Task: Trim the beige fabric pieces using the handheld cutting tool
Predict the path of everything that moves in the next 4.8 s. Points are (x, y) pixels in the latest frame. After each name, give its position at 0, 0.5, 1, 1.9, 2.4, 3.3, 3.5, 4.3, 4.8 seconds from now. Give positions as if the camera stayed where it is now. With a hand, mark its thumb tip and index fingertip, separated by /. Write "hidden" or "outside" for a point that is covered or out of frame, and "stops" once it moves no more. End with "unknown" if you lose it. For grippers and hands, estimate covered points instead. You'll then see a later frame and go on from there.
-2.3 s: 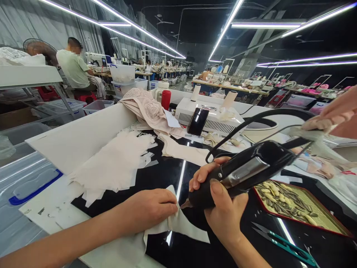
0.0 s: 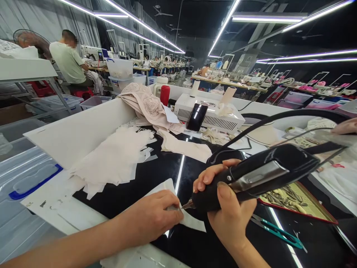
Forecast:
black handheld cutting tool: (254, 176) (310, 167) hidden hidden hidden hidden hidden hidden hidden
beige fabric piece: (173, 207) (175, 215) (185, 184) (183, 146) (187, 148) stops
beige fabric piece: hidden hidden hidden hidden hidden (160, 187) (160, 193) (156, 193) (169, 179)
left hand: (176, 216)/(181, 220) (180, 205)/(177, 205) (188, 155)/(188, 157) (153, 133)/(150, 130) (127, 137)/(124, 133) (173, 166)/(163, 169) (180, 173)/(166, 176) (172, 171)/(162, 178) (175, 169)/(175, 174)
right hand: (218, 178)/(225, 166) (243, 185)/(261, 166) unknown

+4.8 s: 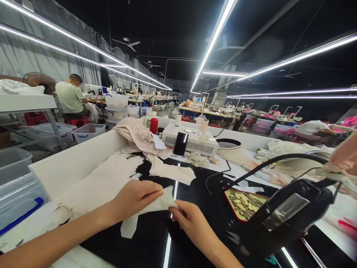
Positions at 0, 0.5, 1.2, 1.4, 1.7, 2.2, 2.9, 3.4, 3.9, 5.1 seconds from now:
black handheld cutting tool: (286, 216) (286, 216) (286, 216) (286, 216) (254, 194) (253, 228) (247, 226) (246, 227) (242, 228) (236, 227)
beige fabric piece: (156, 204) (170, 225) (170, 227) (168, 229) stops
left hand: (161, 192)/(162, 198) (174, 250)/(178, 235) (167, 254)/(173, 243) (167, 252)/(172, 246) (172, 255)/(174, 252) (182, 266)/outside (184, 265)/outside (183, 257)/(182, 260) (179, 257)/outside (180, 263)/outside
right hand: (170, 207)/(170, 221) (194, 208)/(178, 199) unknown

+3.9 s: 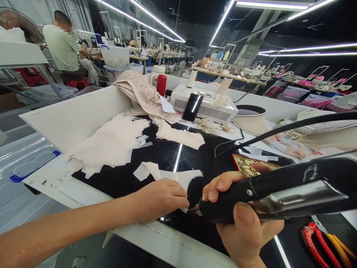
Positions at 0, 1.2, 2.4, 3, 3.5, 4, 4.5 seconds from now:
black handheld cutting tool: (282, 194) (272, 192) (272, 186) (291, 181) (286, 155) (277, 151) (280, 149)
beige fabric piece: (172, 181) (172, 182) (172, 182) (170, 186) (168, 202) (167, 199) (165, 198)
left hand: (182, 203)/(186, 211) (182, 207)/(182, 210) (183, 206)/(183, 210) (181, 222)/(181, 220) (195, 198)/(197, 203) (192, 189)/(197, 189) (188, 189)/(195, 189)
right hand: (237, 195)/(255, 168) (241, 193)/(260, 164) (230, 185)/(251, 161) (245, 180)/(263, 155) (245, 157)/(261, 145) (238, 158)/(254, 147) (239, 156)/(253, 146)

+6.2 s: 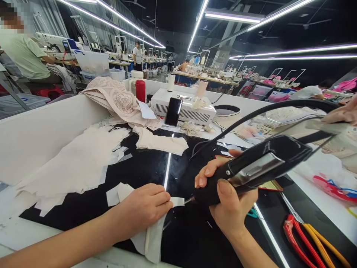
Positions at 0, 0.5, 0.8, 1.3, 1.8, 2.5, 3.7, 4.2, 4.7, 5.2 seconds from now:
black handheld cutting tool: (254, 170) (246, 165) (230, 159) (240, 160) (244, 165) (243, 169) (269, 202) (266, 209) (230, 174) (230, 168)
beige fabric piece: (150, 220) (151, 220) (152, 220) (153, 220) (152, 220) (151, 220) (153, 203) (153, 205) (155, 204) (156, 203)
left hand: (168, 202)/(173, 205) (167, 202)/(170, 206) (168, 202)/(172, 206) (165, 201)/(171, 207) (164, 201)/(171, 207) (164, 201)/(171, 207) (159, 217)/(163, 219) (176, 257)/(174, 216) (176, 252)/(174, 214) (174, 257)/(175, 218)
right hand: (217, 177)/(231, 154) (215, 168)/(229, 149) (201, 164)/(214, 146) (208, 164)/(222, 147) (210, 169)/(224, 149) (211, 173)/(226, 152) (217, 208)/(235, 179) (217, 206)/(234, 180) (198, 178)/(214, 157) (197, 173)/(212, 155)

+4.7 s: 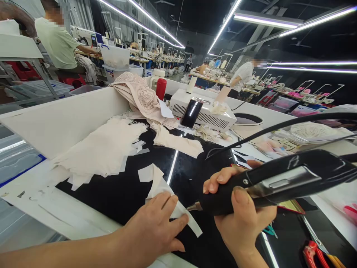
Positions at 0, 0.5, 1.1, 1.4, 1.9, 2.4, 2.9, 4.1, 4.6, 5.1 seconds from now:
black handheld cutting tool: (271, 183) (271, 177) (261, 171) (249, 168) (240, 165) (292, 185) (325, 223) (317, 222) (324, 226) (321, 230)
beige fabric piece: (167, 199) (168, 199) (168, 199) (166, 198) (166, 199) (170, 198) (169, 196) (160, 208) stops
left hand: (185, 250)/(186, 213) (182, 254)/(186, 217) (177, 255)/(186, 219) (173, 254)/(185, 220) (175, 245)/(183, 217) (158, 202)/(167, 205) (173, 216)/(172, 211) (186, 246)/(194, 239) (184, 241)/(184, 225) (185, 244)/(186, 225)
right hand: (232, 181)/(248, 164) (231, 177)/(246, 161) (223, 171)/(237, 157) (216, 170)/(229, 161) (206, 166)/(224, 159) (251, 189)/(258, 167) (268, 221)/(275, 192) (257, 222)/(270, 195) (262, 225)/(271, 197) (263, 225)/(270, 196)

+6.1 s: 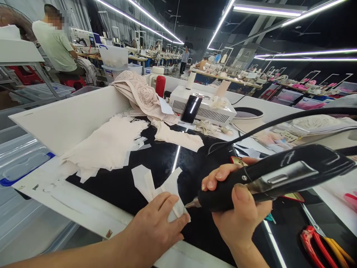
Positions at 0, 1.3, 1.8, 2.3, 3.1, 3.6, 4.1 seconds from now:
black handheld cutting tool: (271, 179) (263, 173) (271, 174) (272, 174) (272, 175) (261, 168) (242, 164)
beige fabric piece: (161, 194) (167, 202) (166, 203) (166, 203) (165, 203) (167, 205) (168, 205)
left hand: (186, 231)/(188, 213) (175, 195)/(180, 196) (172, 195)/(175, 198) (170, 195)/(172, 196) (164, 212)/(176, 202) (166, 215)/(177, 204) (172, 218)/(179, 206)
right hand: (234, 178)/(244, 162) (225, 175)/(237, 160) (224, 177)/(237, 160) (223, 176)/(237, 160) (223, 175)/(238, 160) (217, 169)/(232, 156) (212, 162)/(229, 151)

